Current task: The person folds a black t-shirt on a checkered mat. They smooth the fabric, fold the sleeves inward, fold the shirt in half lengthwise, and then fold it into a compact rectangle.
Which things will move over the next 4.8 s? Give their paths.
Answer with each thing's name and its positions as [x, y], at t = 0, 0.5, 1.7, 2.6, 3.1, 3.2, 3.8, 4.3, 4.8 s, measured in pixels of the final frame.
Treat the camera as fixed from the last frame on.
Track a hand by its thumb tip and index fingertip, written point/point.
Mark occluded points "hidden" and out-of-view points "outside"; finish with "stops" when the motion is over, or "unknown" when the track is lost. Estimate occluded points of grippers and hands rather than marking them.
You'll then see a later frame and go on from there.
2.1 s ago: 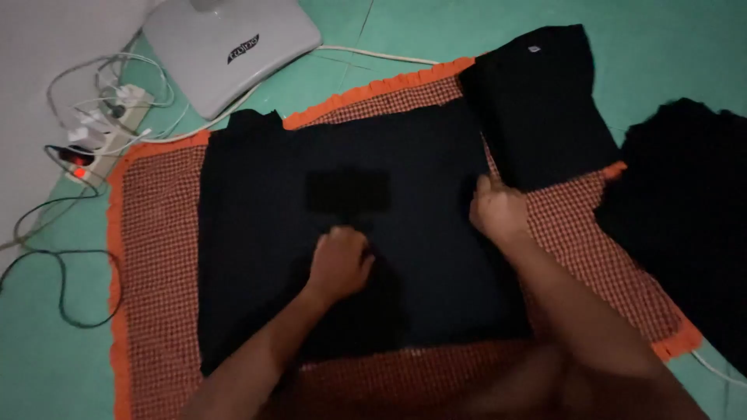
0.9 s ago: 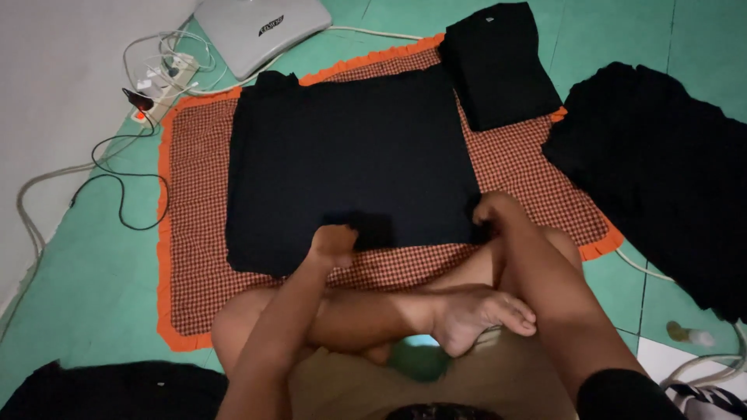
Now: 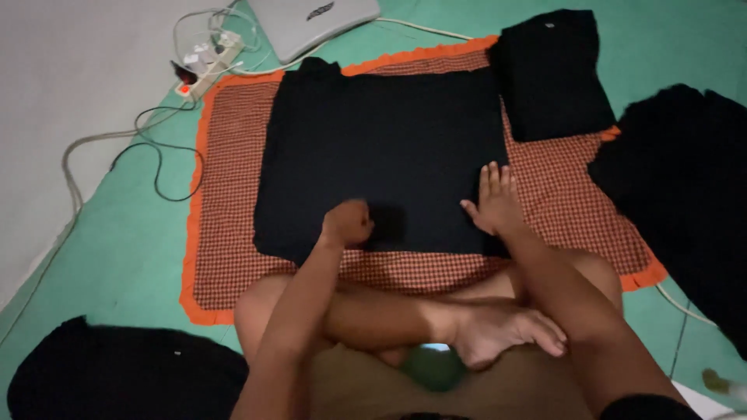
left hand: [371, 222]/[364, 219] [367, 183]/[358, 167] [472, 81]/[472, 65] [495, 111]/[495, 84] [404, 79]/[399, 77] [404, 73]/[397, 74] [423, 71]/[418, 68] [485, 103]/[487, 78] [358, 147]/[341, 121]
right hand: [462, 200]/[486, 169] [469, 182]/[491, 154] [450, 168]/[472, 134] [452, 168]/[473, 134] [450, 170]/[471, 136] [451, 170]/[471, 136] [451, 168]/[471, 136] stops

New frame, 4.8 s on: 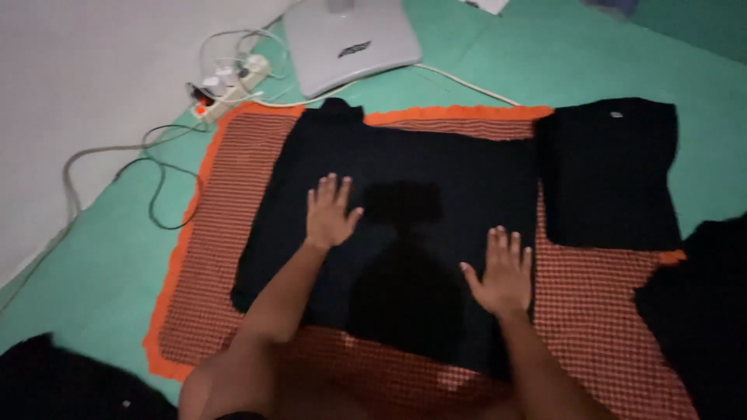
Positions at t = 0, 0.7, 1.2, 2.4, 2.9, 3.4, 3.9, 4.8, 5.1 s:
black t-shirt with yellow patch: [394, 233] [399, 237] [390, 229] [386, 231] [389, 226] [381, 229] [390, 202] [394, 199] [397, 197]
left hand: [361, 210]/[347, 179] [286, 216]/[272, 192] [250, 277]/[249, 276] [238, 308]/[245, 304] [257, 286]/[247, 293] [239, 270]/[245, 274] [234, 209]/[242, 223] [256, 197]/[261, 206] [248, 190]/[259, 192]
right hand: [462, 264]/[493, 231] [463, 267]/[494, 232] [444, 342]/[469, 288] [509, 337]/[532, 330] [516, 349]/[532, 318] [527, 340]/[518, 339] [531, 301]/[520, 275] [529, 246]/[532, 254] [528, 245]/[536, 252]

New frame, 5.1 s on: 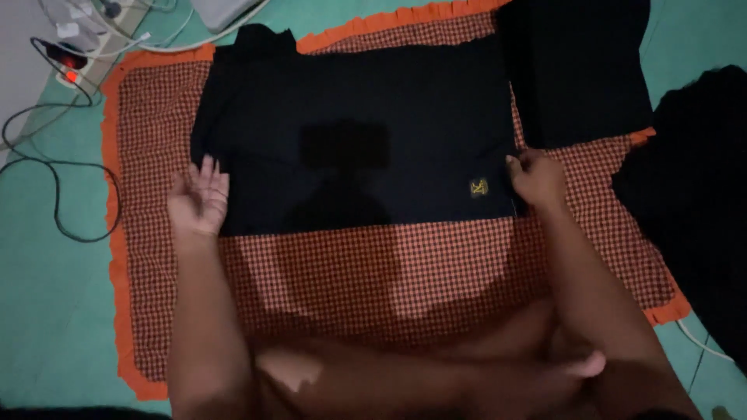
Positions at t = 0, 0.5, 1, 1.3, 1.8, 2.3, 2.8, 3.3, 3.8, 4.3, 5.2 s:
black t-shirt with yellow patch: [360, 138] [354, 136] [358, 136] [358, 136] [358, 136] [354, 138] [353, 137] [358, 136] [357, 135] [347, 143] [313, 149]
left hand: [177, 171]/[192, 171] [292, 172]/[292, 172] [281, 184]/[276, 181] [281, 185]/[278, 185] [261, 178]/[267, 178] [314, 181]/[314, 157] [320, 172]/[313, 167] [313, 163]/[308, 167] [292, 154]/[288, 152] [207, 206]/[206, 199] [207, 219]/[191, 220]
right hand: [509, 158]/[516, 164] [532, 152]/[549, 163] [537, 176]/[542, 180] [597, 158]/[588, 165] [536, 138]/[557, 108] [501, 155]/[507, 133] [507, 151]/[509, 144] [508, 146]/[518, 137] [457, 168]/[477, 131] [447, 191]/[467, 144] [248, 152]/[257, 144]

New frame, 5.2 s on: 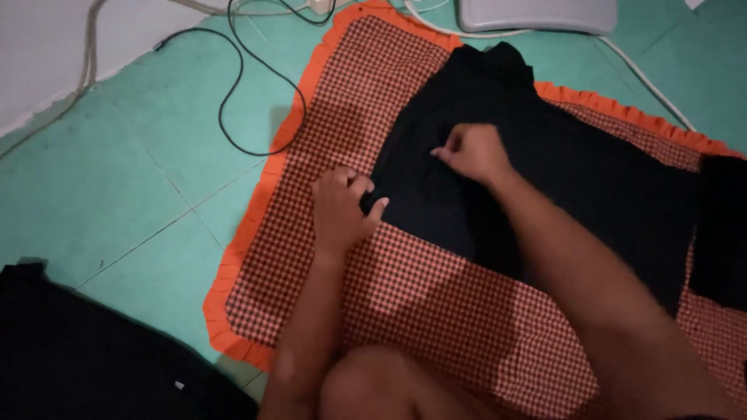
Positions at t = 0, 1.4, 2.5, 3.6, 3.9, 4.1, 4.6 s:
left hand: [383, 199]/[368, 191] [376, 189]/[361, 200] [379, 201]/[368, 197] [360, 204]/[360, 189] [365, 198]/[368, 182] [369, 198]/[362, 187] [369, 189]/[358, 189]
right hand: [437, 153]/[450, 151] [451, 138]/[455, 116] [452, 118]/[440, 117] [461, 115]/[447, 89] [480, 127]/[462, 113] [484, 131]/[464, 103] [508, 137]/[470, 103]

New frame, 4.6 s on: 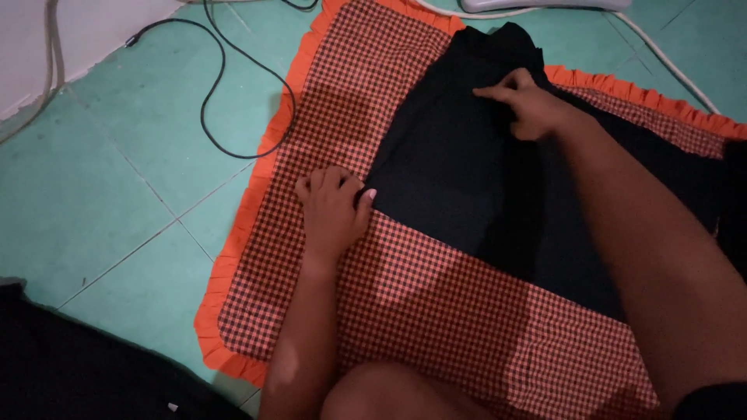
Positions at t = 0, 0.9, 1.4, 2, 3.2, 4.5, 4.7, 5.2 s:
black t-shirt with yellow patch: [549, 189] [551, 190] [548, 188] [560, 189] [573, 195] [573, 196] [558, 192] [563, 198]
left hand: [370, 191]/[359, 192] [375, 191]/[362, 191] [373, 185]/[356, 192] [374, 188]/[368, 181] [372, 192]/[374, 186] [508, 207]/[510, 201] [560, 228]/[560, 205] [561, 211]/[552, 214]
right hand: [520, 128]/[477, 92] [488, 134]/[482, 93] [429, 135]/[446, 91] [519, 185]/[532, 175] [569, 221]/[577, 214] [683, 283]/[689, 272] [676, 288]/[683, 269] [687, 295]/[685, 267]

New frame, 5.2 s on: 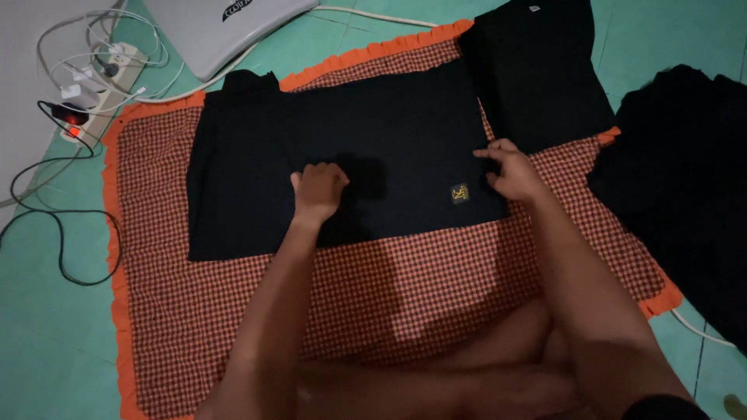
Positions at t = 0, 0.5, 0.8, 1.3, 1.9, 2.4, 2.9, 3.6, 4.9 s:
left hand: [342, 177]/[339, 182] [345, 172]/[342, 169] [404, 209]/[389, 179] [403, 217]/[379, 182] [349, 230]/[339, 198] [254, 233]/[225, 208] [302, 207]/[302, 185] [366, 229]/[354, 195] [362, 232]/[345, 194]
right hand: [488, 175]/[474, 155] [489, 176]/[478, 150] [410, 202]/[412, 163] [450, 193]/[475, 157] [422, 216]/[438, 170] [435, 210]/[453, 167] [389, 221]/[389, 181] [378, 230]/[373, 192] [400, 214]/[414, 168]

